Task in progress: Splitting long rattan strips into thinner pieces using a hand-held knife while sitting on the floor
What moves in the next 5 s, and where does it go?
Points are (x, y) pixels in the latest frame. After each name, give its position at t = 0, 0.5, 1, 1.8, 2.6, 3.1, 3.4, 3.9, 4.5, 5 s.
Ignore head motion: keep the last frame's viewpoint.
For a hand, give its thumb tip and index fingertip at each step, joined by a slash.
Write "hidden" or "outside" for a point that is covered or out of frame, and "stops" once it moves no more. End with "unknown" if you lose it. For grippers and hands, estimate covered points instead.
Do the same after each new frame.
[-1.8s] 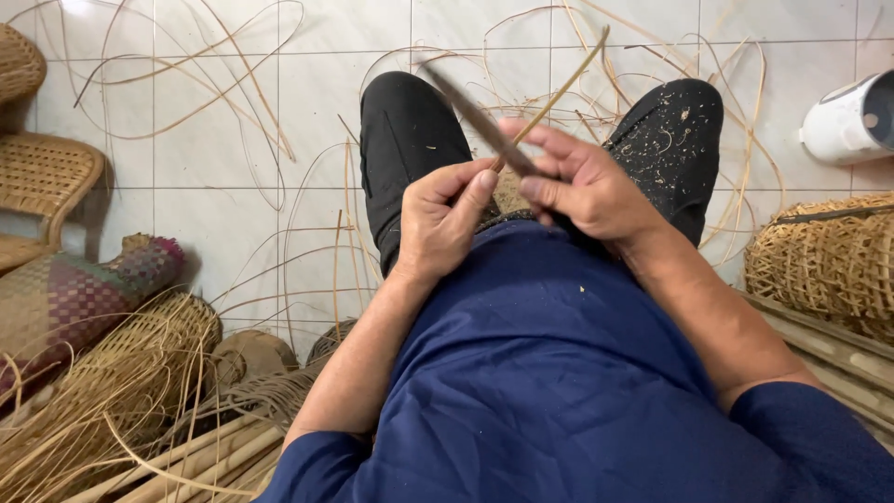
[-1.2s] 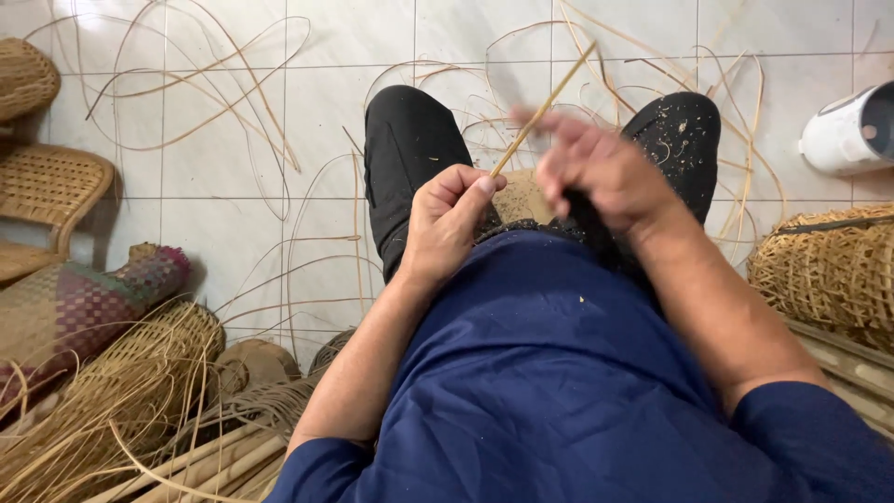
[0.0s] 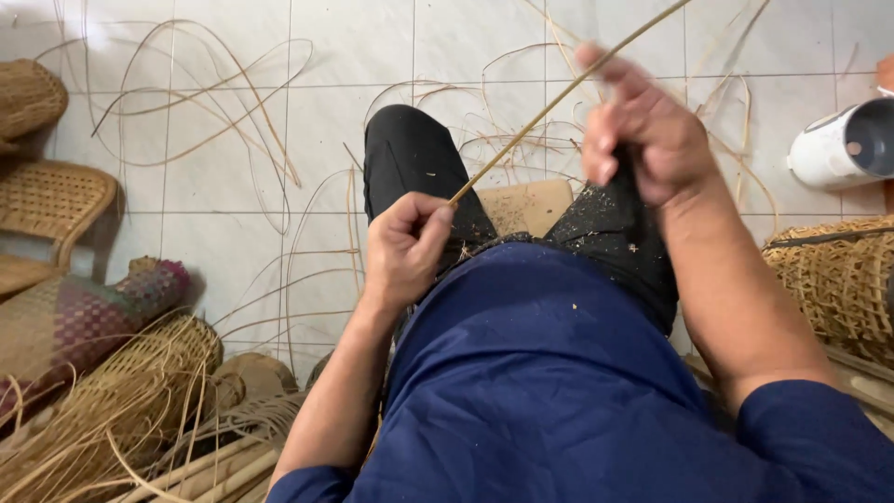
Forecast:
long knife with black handle: (620, 126) (634, 105) (603, 109) (570, 136) (503, 179) (502, 176) (496, 176) (498, 178) (498, 176) (512, 184)
long thin rattan strip: (528, 129) (533, 139) (545, 128) (535, 164) (544, 160) (530, 153) (523, 157) (519, 153) (523, 154) (526, 148)
left hand: (444, 214)/(450, 222) (449, 225)/(456, 233) (493, 199)/(497, 206) (456, 250)/(462, 251) (510, 196)/(521, 193) (510, 188)/(514, 210) (509, 189)/(515, 196) (508, 185)/(520, 187) (510, 189)/(515, 190) (494, 186)/(500, 189)
right hand: (612, 113)/(584, 55) (642, 91)/(618, 36) (607, 125)/(577, 68) (576, 150)/(552, 111) (523, 207)/(494, 151) (517, 205)/(495, 145) (513, 206)/(490, 153) (514, 208)/(490, 157) (513, 207)/(495, 145) (525, 201)/(497, 161)

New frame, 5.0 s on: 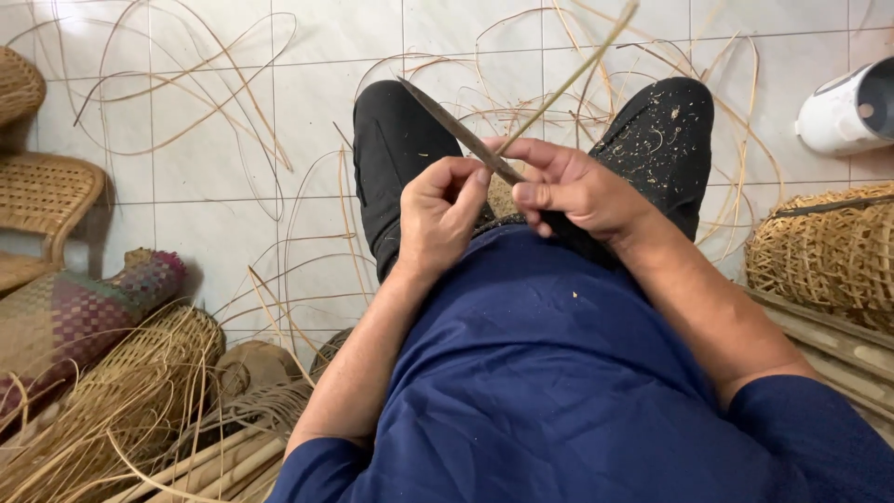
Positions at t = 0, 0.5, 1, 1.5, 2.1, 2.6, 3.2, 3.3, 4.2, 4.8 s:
long knife with black handle: (504, 170) (592, 134) (619, 95) (607, 130) (541, 156) (504, 173) (499, 176) (520, 161) (550, 135) (617, 96)
long thin rattan strip: (518, 133) (530, 128) (536, 127) (536, 143) (523, 152) (526, 138) (520, 136) (523, 135) (520, 131) (539, 146)
left hand: (485, 174)/(491, 176) (488, 189)/(488, 192) (490, 189)/(501, 189) (493, 191)/(496, 198) (481, 202)/(486, 203) (489, 185)/(500, 169) (491, 169)/(498, 174) (488, 176)/(496, 174) (462, 190)/(468, 195) (465, 201)/(471, 211)
right hand: (518, 189)/(488, 147) (587, 119)/(556, 67) (628, 77)/(588, 41) (600, 120)/(560, 69) (553, 169)/(523, 127) (512, 191)/(488, 159) (513, 198)/(485, 152) (535, 178)/(507, 130) (556, 148)/(529, 105) (621, 103)/(586, 52)

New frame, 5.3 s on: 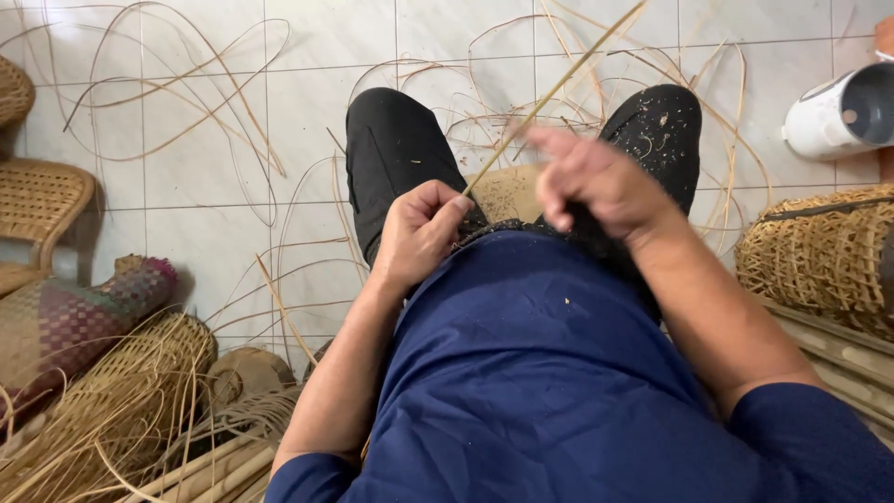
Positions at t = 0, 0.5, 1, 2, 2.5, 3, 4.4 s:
long knife with black handle: (548, 170) (598, 107) (507, 164) (496, 174) (493, 181) (516, 166) (580, 115)
left hand: (462, 202)/(463, 218) (445, 240)/(444, 256) (489, 166)/(503, 163) (495, 175)/(502, 175) (485, 179)/(492, 187) (479, 189)/(492, 183) (438, 247)/(443, 250)
right hand: (546, 178)/(545, 210) (608, 116)/(576, 64) (516, 185)/(490, 128) (505, 196)/(482, 145) (505, 203)/(476, 155) (525, 185)/(499, 133) (584, 125)/(558, 81)

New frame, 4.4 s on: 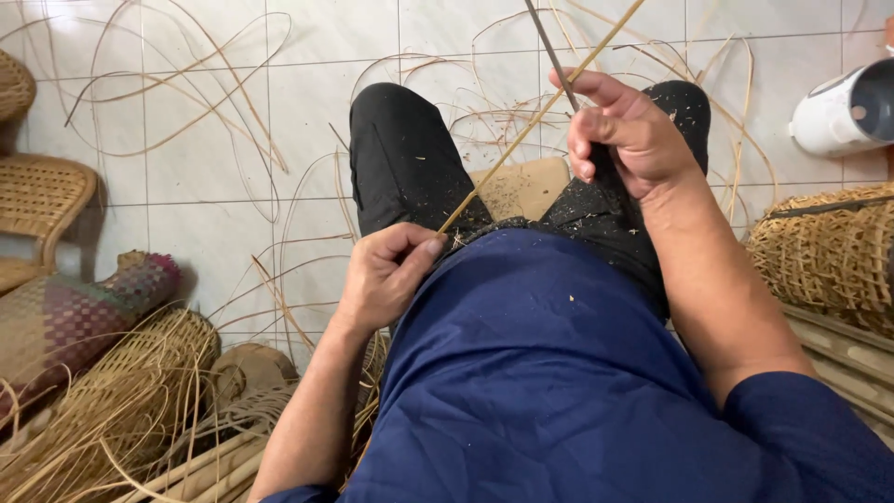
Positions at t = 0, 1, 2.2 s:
long knife with black handle: (578, 112) (518, 166) (485, 174)
left hand: (436, 245)/(442, 249) (439, 237)/(417, 176) (501, 179)/(502, 198)
right hand: (583, 121)/(556, 77) (521, 178)/(498, 146) (502, 202)/(479, 141)

